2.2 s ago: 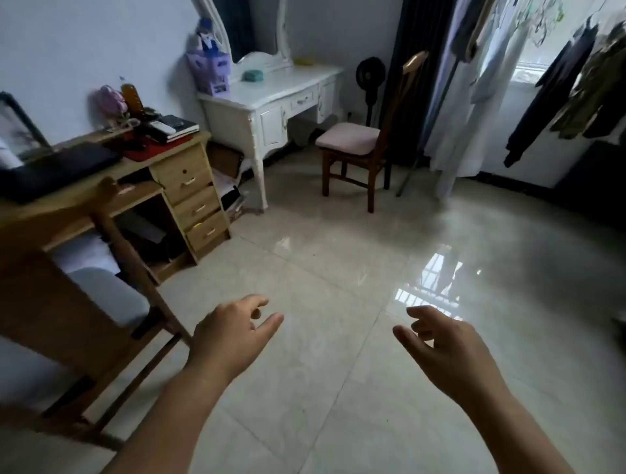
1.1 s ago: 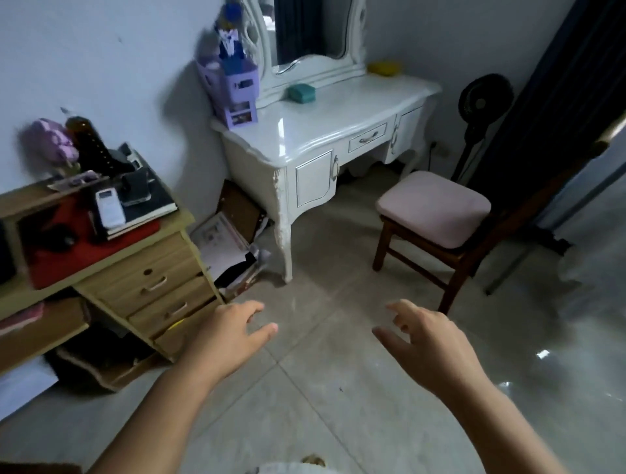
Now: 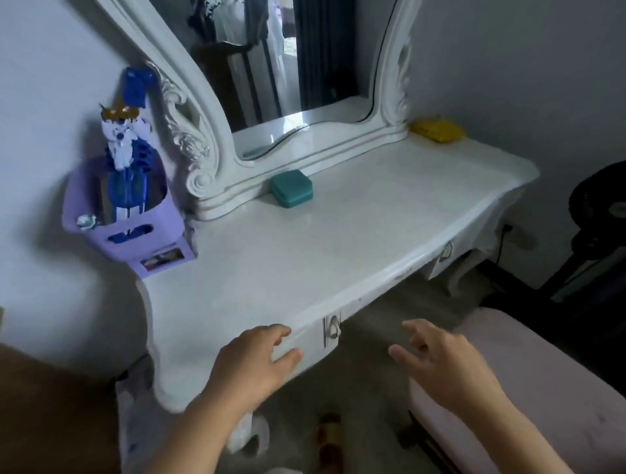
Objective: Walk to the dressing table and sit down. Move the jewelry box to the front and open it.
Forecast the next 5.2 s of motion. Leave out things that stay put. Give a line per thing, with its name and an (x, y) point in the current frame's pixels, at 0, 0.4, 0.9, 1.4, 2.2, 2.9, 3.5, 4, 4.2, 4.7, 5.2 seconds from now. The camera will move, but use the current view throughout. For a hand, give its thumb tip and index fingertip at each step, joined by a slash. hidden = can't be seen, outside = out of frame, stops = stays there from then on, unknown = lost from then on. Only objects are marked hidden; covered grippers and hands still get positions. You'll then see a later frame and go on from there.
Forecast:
teal jewelry box: (291, 188) (291, 188) (291, 188) (291, 188) (291, 188) (292, 185) (371, 197) (377, 208) (374, 209) (375, 209) (376, 198)
left hand: (307, 345)/(296, 322) (321, 231)/(312, 223) (350, 214)/(333, 213) (378, 229)/(369, 230) (380, 229)/(367, 228) (315, 186)/(288, 184) (391, 206)/(366, 188) (357, 186)/(357, 188) (352, 204)/(362, 193) (348, 204)/(355, 203) (372, 213)/(374, 218)
right hand: (386, 342)/(396, 313) (361, 227)/(366, 215) (369, 204)/(360, 198) (402, 211)/(396, 212) (402, 212)/(403, 212) (387, 188)/(386, 191) (389, 203)/(380, 184) (400, 218)/(377, 182) (397, 219)/(378, 179) (395, 220)/(376, 177) (384, 212)/(376, 166)

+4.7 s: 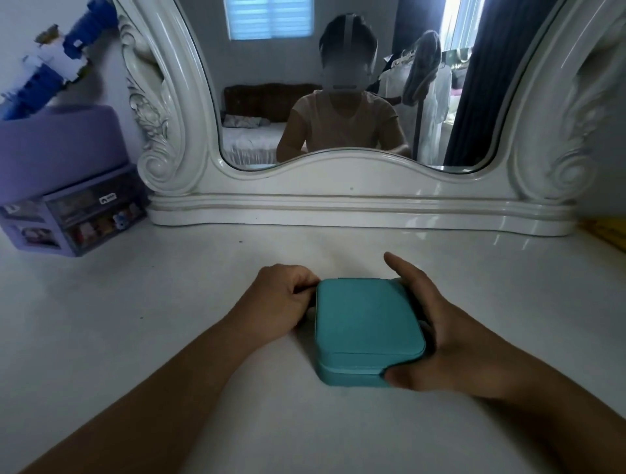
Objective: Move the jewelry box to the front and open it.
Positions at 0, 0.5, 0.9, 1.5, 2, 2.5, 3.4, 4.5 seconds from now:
teal jewelry box: (369, 330) (379, 305) (372, 303) (367, 298) (363, 297) (369, 305) (358, 334) (350, 324)
left hand: (317, 287)/(331, 294) (336, 334)/(320, 347) (346, 331)/(313, 342) (350, 341)/(339, 331) (354, 364)/(353, 252) (362, 355)/(360, 279) (335, 382)/(348, 300) (300, 233)/(294, 289)
right hand: (387, 387)/(384, 253) (382, 348)/(409, 236) (368, 360)/(362, 268) (343, 329)/(337, 314) (348, 330)/(348, 329) (385, 342)/(404, 341) (409, 301)/(404, 297) (374, 336)/(371, 317)

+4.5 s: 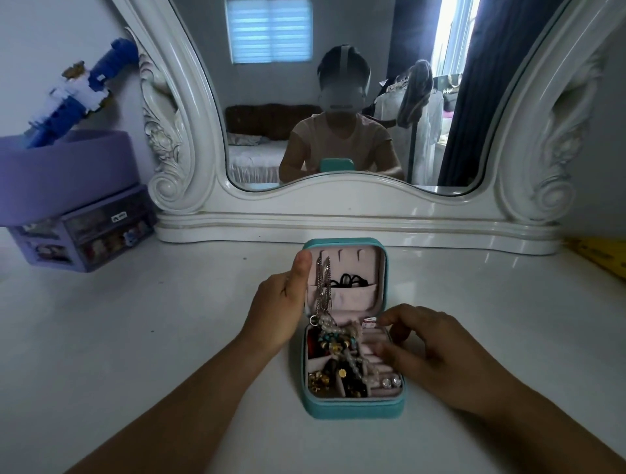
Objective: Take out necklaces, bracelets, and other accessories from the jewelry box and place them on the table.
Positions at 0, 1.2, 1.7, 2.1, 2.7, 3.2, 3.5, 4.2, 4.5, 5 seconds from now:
teal jewelry box: (350, 337) (323, 346) (316, 347) (316, 346) (321, 340) (324, 337) (319, 335) stops
silver chain necklace: (322, 288) (322, 288) (301, 290) (301, 287) (299, 281) (306, 284) (311, 285) (306, 265) (319, 266) (319, 287)
left hand: (305, 252)/(298, 303) (292, 249)/(289, 291) (292, 247)/(278, 293) (286, 249)/(305, 274) (295, 257)/(276, 289) (314, 257)/(300, 240) (309, 263)/(324, 236) (271, 224)/(274, 226) (287, 269)/(284, 269) (308, 283)/(291, 294)
right hand: (373, 348)/(370, 331) (322, 294)/(322, 295) (302, 273)/(310, 281) (308, 259)/(307, 273) (320, 251)/(325, 257) (310, 258)/(310, 263) (316, 252)/(316, 258) (314, 258)/(316, 263) (326, 249)/(328, 257) (321, 265)/(323, 271)

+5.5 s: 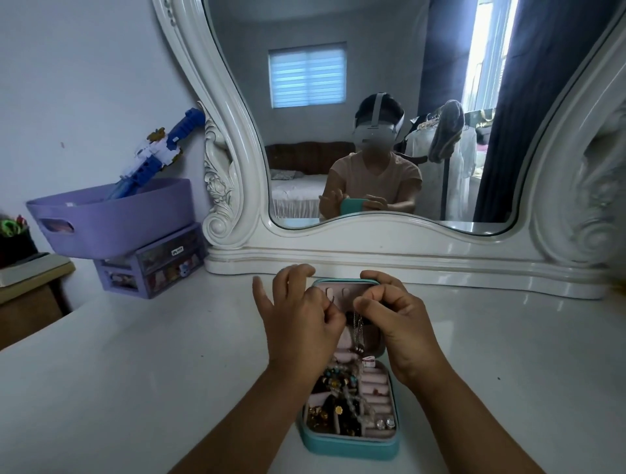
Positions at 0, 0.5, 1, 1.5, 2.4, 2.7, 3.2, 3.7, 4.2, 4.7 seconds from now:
teal jewelry box: (350, 373) (350, 373) (350, 373) (350, 373) (350, 373) (350, 373) (350, 373) (347, 372) (307, 376) (309, 376)
silver chain necklace: (357, 323) (355, 308) (435, 282) (459, 379) (442, 404) (454, 419) stops
black cord necklace with white pendant: (349, 320) (349, 320) (349, 320) (349, 320) (349, 320) (349, 320) (349, 320) (342, 321) (322, 317) (372, 302)
left hand: (329, 310)/(324, 320) (327, 248)/(328, 258) (398, 211)/(408, 223) (451, 293)/(464, 293) (429, 334)/(454, 334) (453, 327)/(461, 321) (324, 331)/(324, 328) (324, 344)/(327, 329) (284, 341)/(299, 324) (303, 318)/(300, 312)
right hand: (354, 303)/(359, 311) (357, 300)/(363, 310) (435, 279)/(435, 289) (467, 411)/(449, 411) (469, 400)/(466, 418) (473, 392)/(476, 405) (416, 387)/(424, 393) (347, 315)/(330, 291) (336, 301)/(329, 306) (399, 240)/(391, 246)

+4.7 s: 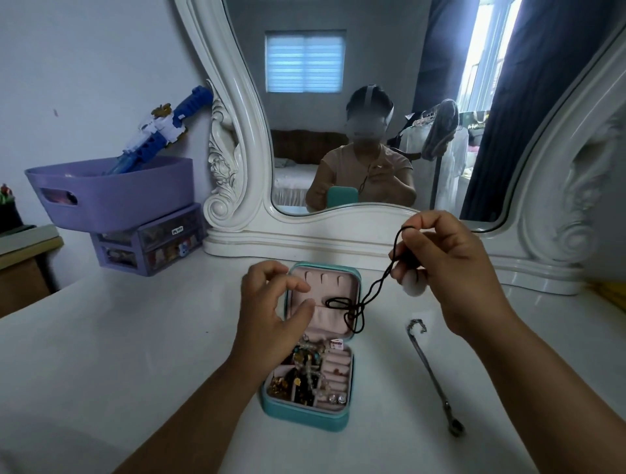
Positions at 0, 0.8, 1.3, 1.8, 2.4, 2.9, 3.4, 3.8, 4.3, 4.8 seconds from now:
black cord necklace with white pendant: (379, 283) (493, 345) (475, 377) (467, 362) stops
pale beaded necklace: (307, 358) (307, 358) (307, 358) (307, 358) (307, 358) (312, 356) (376, 291) (462, 297) outside outside
left hand: (311, 298)/(307, 292) (457, 294)/(447, 312) (466, 319)/(456, 326) (466, 316)/(461, 310) (302, 329)/(304, 328) (307, 350)/(305, 346) (373, 249)/(383, 246) (426, 223)/(434, 221) (535, 214)/(547, 228) (536, 228)/(552, 216)
right hand: (408, 228)/(402, 233) (511, 351)/(509, 354) (493, 382)/(492, 381) (523, 373)/(524, 375) (392, 359)/(398, 364) (335, 359)/(333, 360) (352, 326)/(347, 298) (482, 310)/(456, 310) outside outside

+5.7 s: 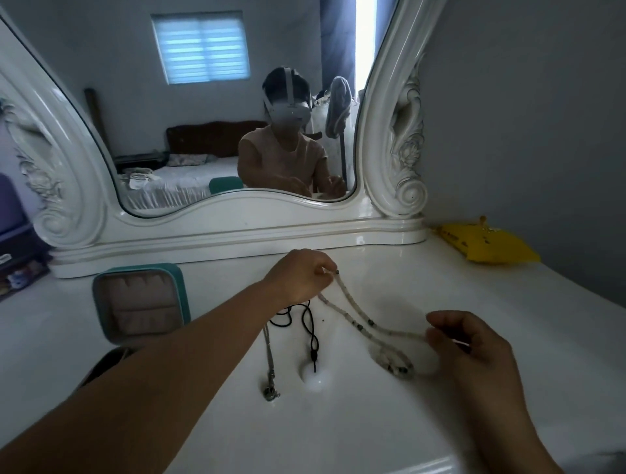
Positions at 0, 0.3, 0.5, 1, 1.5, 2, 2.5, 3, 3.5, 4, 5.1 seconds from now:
small silver stud earring: (139, 403) (139, 403) (139, 403) (139, 403) (139, 403) (141, 403) (126, 393) (154, 369) (233, 367) (240, 377) hidden
small silver stud earring: (150, 401) (150, 401) (150, 401) (150, 401) (150, 401) (148, 400) (139, 394) (227, 331) (252, 365) (245, 371) hidden
left hand: (330, 274)/(337, 267) (300, 299)/(309, 294) (252, 321)/(261, 316) (108, 350)/(113, 350) (138, 409)/(144, 389) (144, 408)/(149, 393) (128, 395)/(136, 383) (159, 372)/(157, 372) (241, 351)/(245, 344) (224, 356)/(232, 345) (64, 363)/(59, 369)
right hand: (429, 331)/(424, 322) (382, 314)/(379, 313) (307, 316)/(305, 318) (154, 355)/(150, 355) (127, 413)/(127, 407) (139, 401)/(145, 404) (133, 400)/(140, 397) (227, 328)/(230, 336) (249, 365)/(255, 366) (271, 352)/(256, 343) (106, 390)/(106, 395)

